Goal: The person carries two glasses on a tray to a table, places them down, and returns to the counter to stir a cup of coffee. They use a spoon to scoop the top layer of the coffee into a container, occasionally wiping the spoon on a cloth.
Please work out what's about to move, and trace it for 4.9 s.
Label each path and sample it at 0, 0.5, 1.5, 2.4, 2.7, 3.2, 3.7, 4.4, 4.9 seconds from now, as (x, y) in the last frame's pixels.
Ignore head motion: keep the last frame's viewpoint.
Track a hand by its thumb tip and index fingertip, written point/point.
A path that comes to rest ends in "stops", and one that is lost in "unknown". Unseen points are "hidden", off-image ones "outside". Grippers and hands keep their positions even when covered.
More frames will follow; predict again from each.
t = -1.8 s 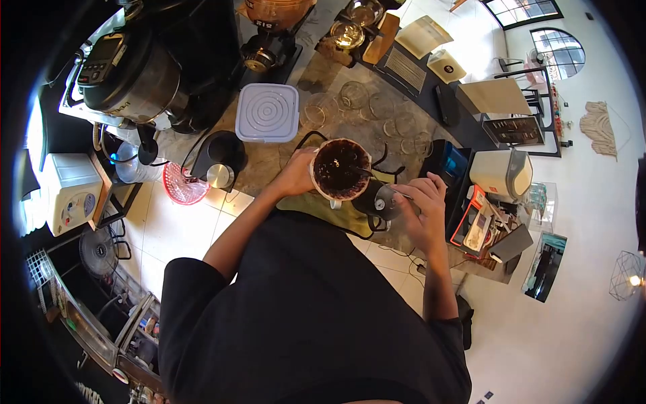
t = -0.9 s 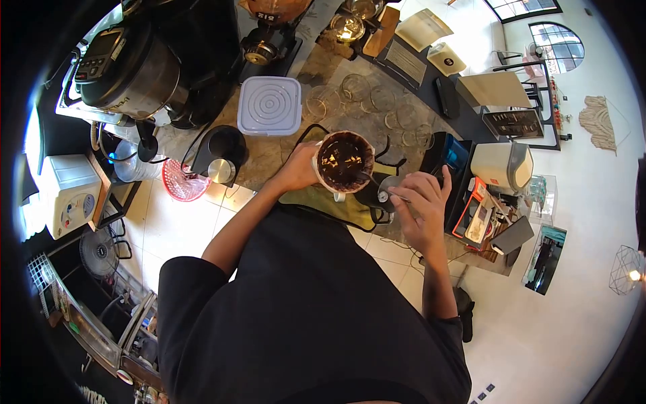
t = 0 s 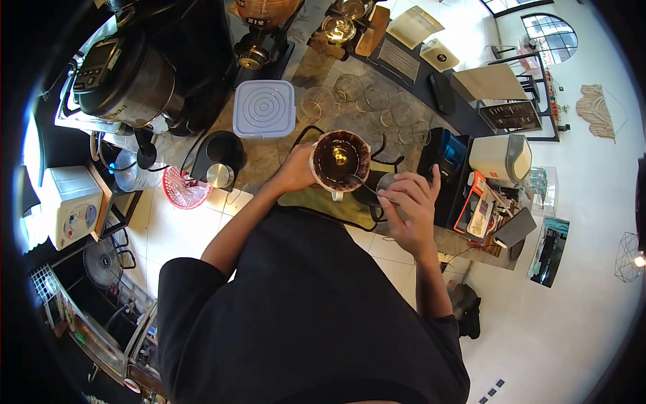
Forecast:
metal spoon: (367, 187) (349, 164) (353, 159) (347, 160) (351, 159) (350, 161) (353, 158) stops
right hand: (382, 199)/(382, 194) (360, 169)/(361, 167) (358, 163)/(359, 162) (352, 164)/(354, 162) (356, 162)/(359, 159) (358, 164)/(360, 161) (361, 162)/(363, 161) (360, 160)/(360, 160) (362, 156)/(366, 157)

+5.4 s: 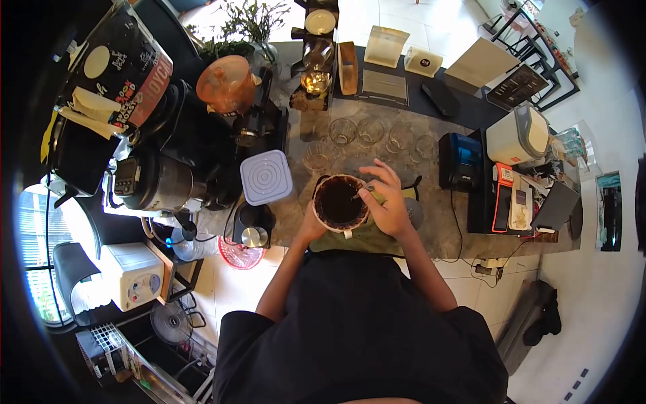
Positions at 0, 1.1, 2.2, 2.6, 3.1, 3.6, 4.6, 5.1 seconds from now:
white coffee dripper with filter and grounds: (341, 203) (341, 203) (340, 183) (318, 147) stops
metal spoon: (357, 196) (367, 185) (358, 151) (331, 122) stops
glass coffee server with handle: hidden hidden (333, 214) (333, 214) (338, 212) (365, 197) (444, 164) (443, 159)
right hand: (360, 194)/(363, 195) (376, 203)/(381, 197) (371, 196)/(365, 207) (344, 157)/(340, 166) (356, 170)/(354, 162) (391, 210)/(387, 219) (458, 164)/(456, 175) (453, 155)/(454, 169)

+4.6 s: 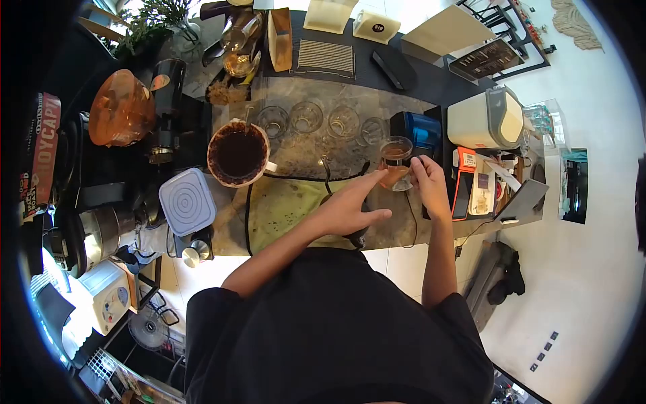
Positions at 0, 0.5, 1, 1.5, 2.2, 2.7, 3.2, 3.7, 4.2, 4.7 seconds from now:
glass coffee server with handle: (396, 163) (394, 155) (397, 154) (396, 152) (397, 150) (397, 147) (398, 144) (400, 140) (408, 130) (409, 130)
left hand: (389, 216)/(383, 169) (399, 213)/(394, 168) (400, 215)/(398, 166) (402, 213)/(397, 167) (403, 213)/(400, 167) (401, 212)/(399, 167) (400, 212)/(398, 166) (402, 213)/(398, 170) stops
right hand: (413, 158)/(411, 171) (407, 146)/(408, 162) (407, 141)/(408, 155) (405, 140)/(408, 155) (404, 138)/(408, 151) (404, 138)/(411, 146) (404, 136)/(412, 143) (401, 134)/(414, 138) (395, 144)/(406, 138) (392, 151)/(401, 144)

